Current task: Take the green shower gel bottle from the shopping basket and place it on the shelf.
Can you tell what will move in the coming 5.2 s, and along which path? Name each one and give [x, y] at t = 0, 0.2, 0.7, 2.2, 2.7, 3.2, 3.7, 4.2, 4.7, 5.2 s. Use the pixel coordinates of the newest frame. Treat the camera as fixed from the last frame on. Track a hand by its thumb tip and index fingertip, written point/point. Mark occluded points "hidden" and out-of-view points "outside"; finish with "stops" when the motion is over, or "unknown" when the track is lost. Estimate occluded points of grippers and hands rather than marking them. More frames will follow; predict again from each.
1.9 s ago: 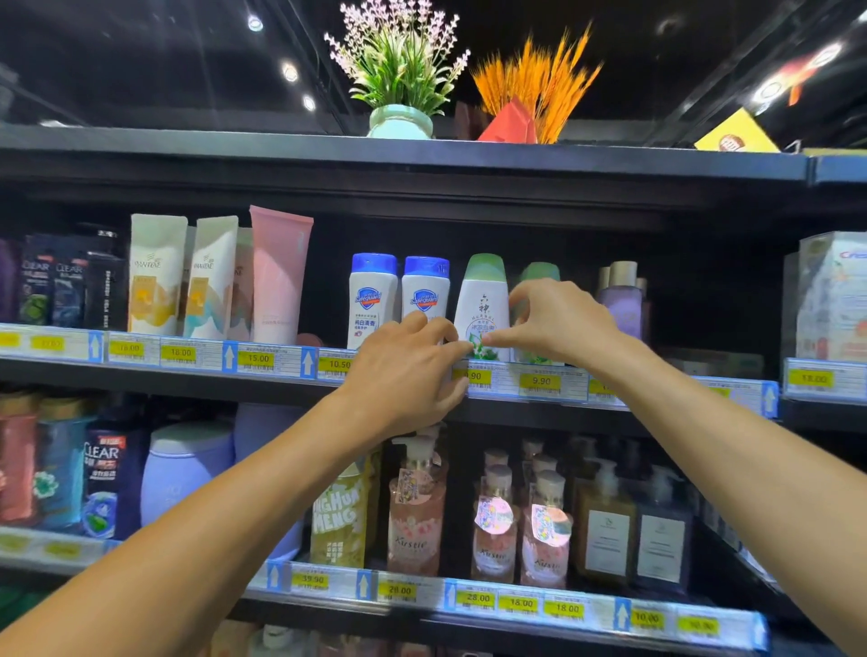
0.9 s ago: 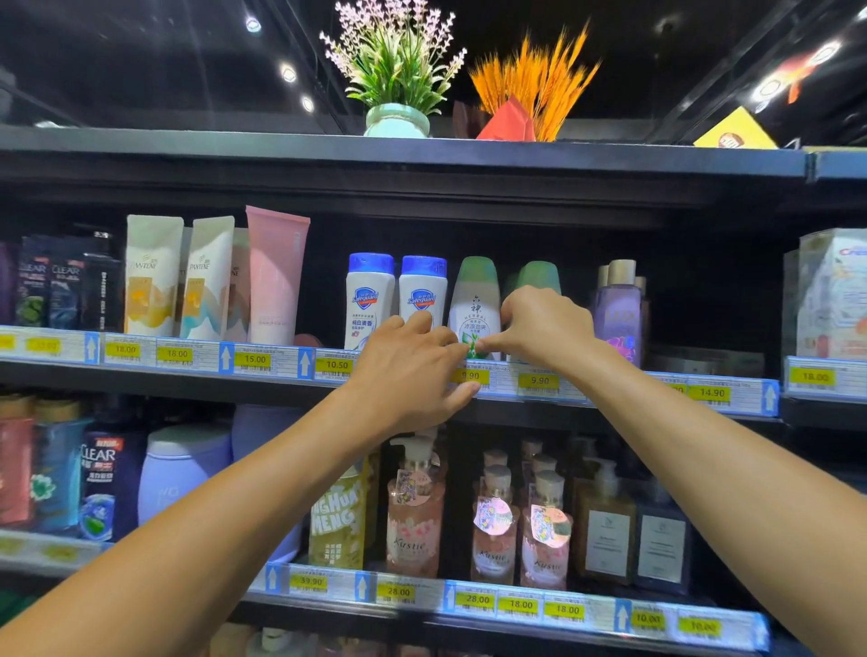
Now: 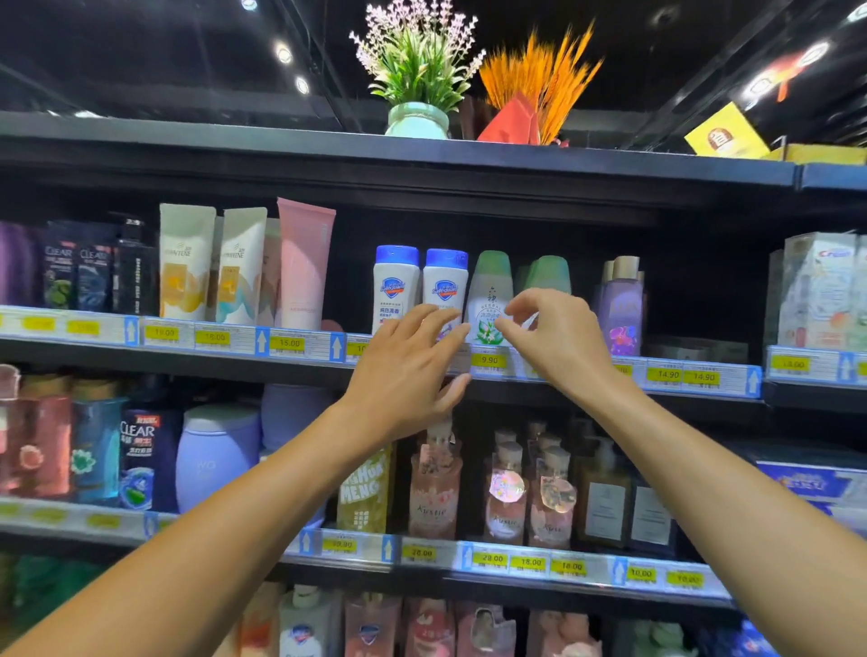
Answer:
left hand: [465, 372]/[457, 326] [425, 411]/[418, 349] [251, 655]/[265, 572] outside outside outside outside outside outside outside
right hand: [498, 319]/[507, 313] [455, 384]/[467, 337] outside/[307, 594] outside outside outside outside outside outside outside

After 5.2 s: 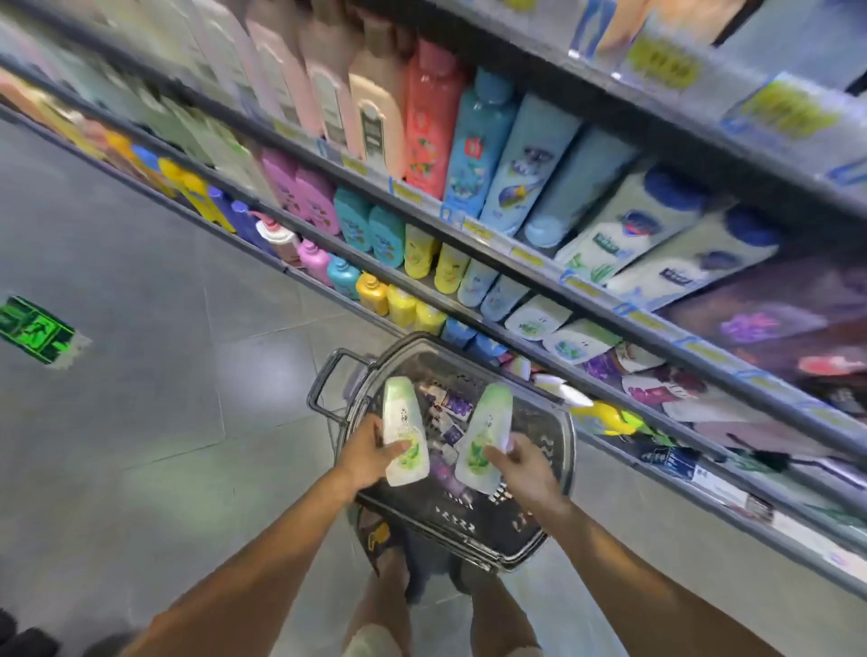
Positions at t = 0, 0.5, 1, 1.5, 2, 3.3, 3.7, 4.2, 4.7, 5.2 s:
white shower gel bottle with green cap: [485, 436] [601, 459] outside hidden hidden hidden hidden hidden hidden hidden
white shower gel bottle with green cap: [404, 431] [425, 381] [796, 278] hidden hidden hidden hidden hidden hidden hidden
left hand: [407, 447]/[387, 436] [419, 421]/[405, 379] [774, 392]/[763, 272] unknown
right hand: [486, 452]/[492, 451] [573, 466]/[583, 442] outside unknown

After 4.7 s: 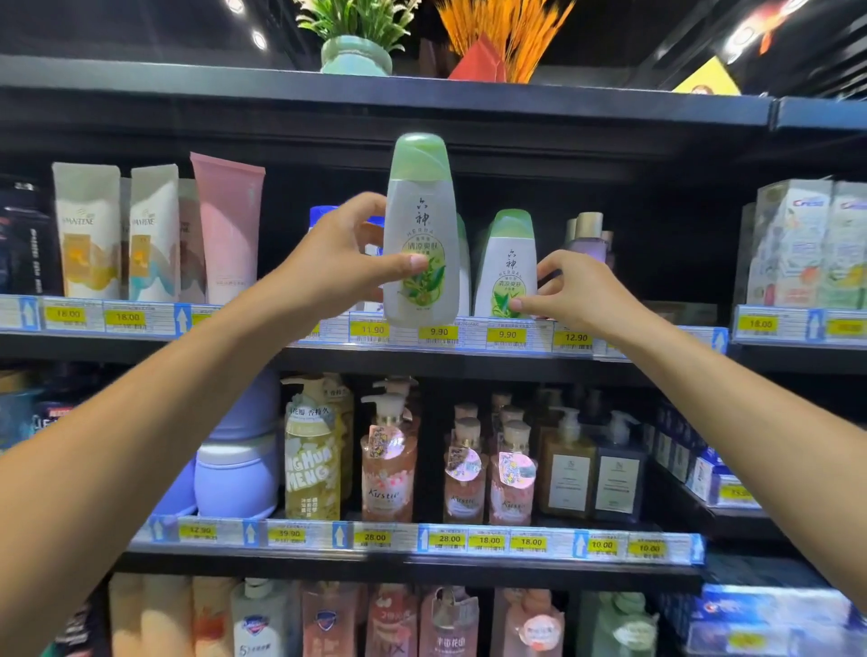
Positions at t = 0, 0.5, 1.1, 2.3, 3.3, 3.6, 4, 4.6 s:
white shower gel bottle with green cap: [421, 230] [438, 211] [449, 246] [459, 259] [455, 262] [456, 262] [456, 262] [434, 263]
left hand: [425, 261]/[412, 225] [437, 247]/[425, 204] [451, 277]/[437, 239] [444, 283]/[460, 186] [451, 306]/[446, 191] [450, 307]/[446, 192] [451, 305]/[446, 189] [400, 398]/[399, 325]
right hand: [507, 307]/[528, 285] [510, 308]/[529, 284] [512, 309]/[531, 285] [511, 309]/[530, 284] [510, 307]/[529, 284] [511, 307]/[528, 284] [509, 307]/[527, 287] [445, 421]/[451, 387]

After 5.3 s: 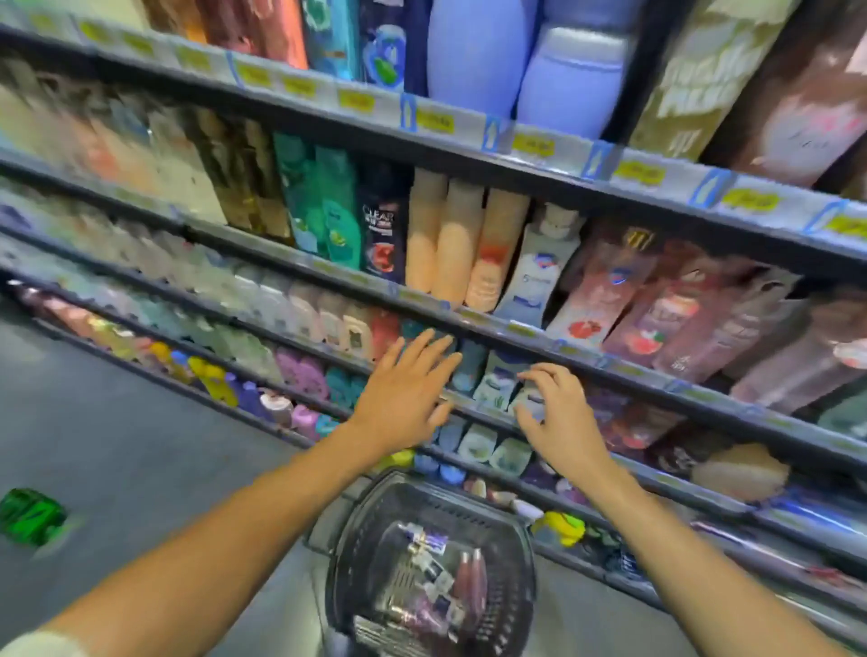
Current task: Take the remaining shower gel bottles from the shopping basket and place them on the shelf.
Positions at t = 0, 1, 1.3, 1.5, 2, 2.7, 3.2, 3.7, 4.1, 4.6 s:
translucent purple LUX bottle: [425, 614] [425, 614] [425, 614] [425, 614] [428, 618] [391, 568] [390, 557] [392, 534] [394, 480] [427, 381]
white LUX bottle with purple flowers: [444, 604] [444, 604] [444, 604] [444, 604] [444, 604] [444, 604] [437, 602] [461, 567] [465, 498] [525, 401]
left hand: [450, 405]/[454, 354] [414, 596]/[412, 568] [412, 611]/[416, 588] [411, 612]/[417, 590] [408, 619]/[417, 601] [386, 580]/[385, 584] [389, 575]/[386, 574] [387, 565]/[384, 558] [392, 520]/[389, 504] [419, 428]/[428, 382]
right hand: [517, 407]/[521, 379] [456, 595]/[451, 584] [452, 617]/[455, 608] [445, 625]/[449, 618] [449, 623]/[443, 620] [449, 606]/[451, 600] [441, 616]/[452, 603] [454, 579]/[466, 584] [458, 526]/[462, 503] [512, 444]/[519, 400]

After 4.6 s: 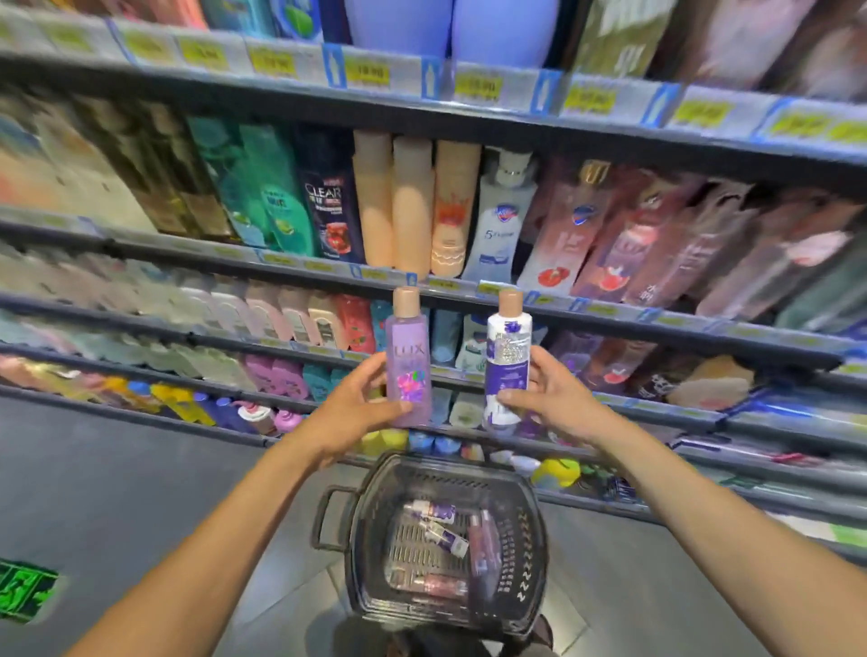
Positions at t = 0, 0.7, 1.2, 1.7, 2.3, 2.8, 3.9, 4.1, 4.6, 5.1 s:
translucent purple LUX bottle: [408, 359] [687, 115] outside hidden hidden hidden hidden hidden hidden hidden
white LUX bottle with purple flowers: [507, 360] [836, 167] outside hidden hidden hidden hidden hidden hidden hidden
left hand: [409, 408]/[409, 361] [654, 194]/[666, 125] outside unknown
right hand: [503, 404]/[502, 360] [810, 179]/[794, 170] outside unknown

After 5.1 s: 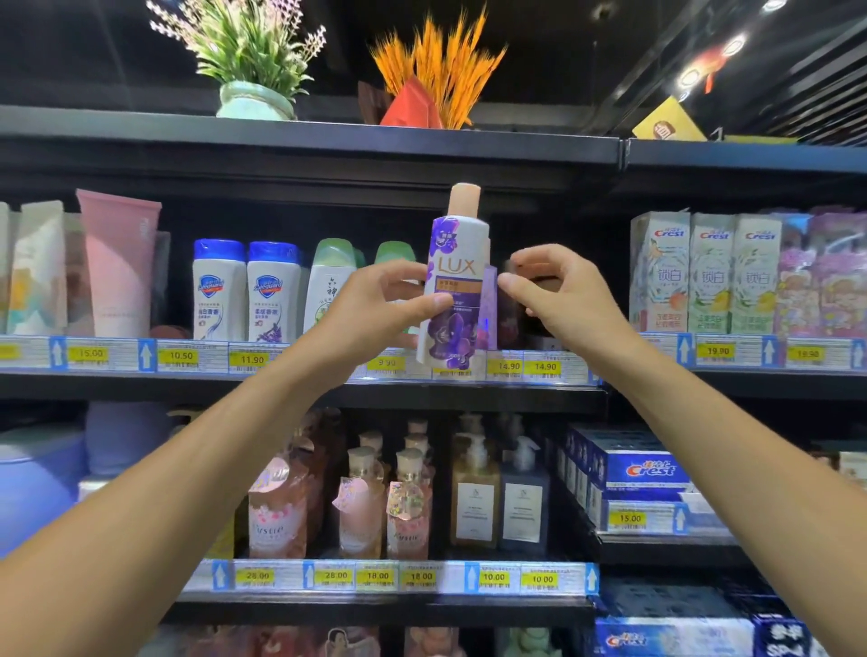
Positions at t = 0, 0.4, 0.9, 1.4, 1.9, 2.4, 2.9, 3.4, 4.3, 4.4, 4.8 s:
translucent purple LUX bottle: [489, 305] [471, 297] [468, 295] [462, 296] [451, 296] [449, 296] [449, 296] [445, 296] [446, 301] stops
white LUX bottle with purple flowers: [455, 279] [410, 305] [393, 307] [392, 312] [393, 312] [393, 312] [394, 313] [393, 314] [455, 288] [472, 273] [508, 254]
left hand: [446, 294]/[444, 277] [404, 316]/[401, 302] [386, 320]/[381, 305] [383, 325]/[379, 310] [384, 323]/[381, 310] [384, 324]/[381, 311] [384, 325]/[380, 312] [384, 326]/[380, 311] [447, 306]/[442, 291] [466, 294]/[462, 277] [478, 284]/[474, 247]
right hand: [503, 275]/[512, 257] [460, 324]/[490, 323] [456, 319]/[468, 328] [460, 326]/[473, 306] [447, 322]/[452, 318] [477, 294]/[486, 297] [475, 327]/[477, 322] [452, 339]/[458, 329] [497, 247]/[492, 238] [491, 255]/[483, 244] [508, 273]/[504, 243]

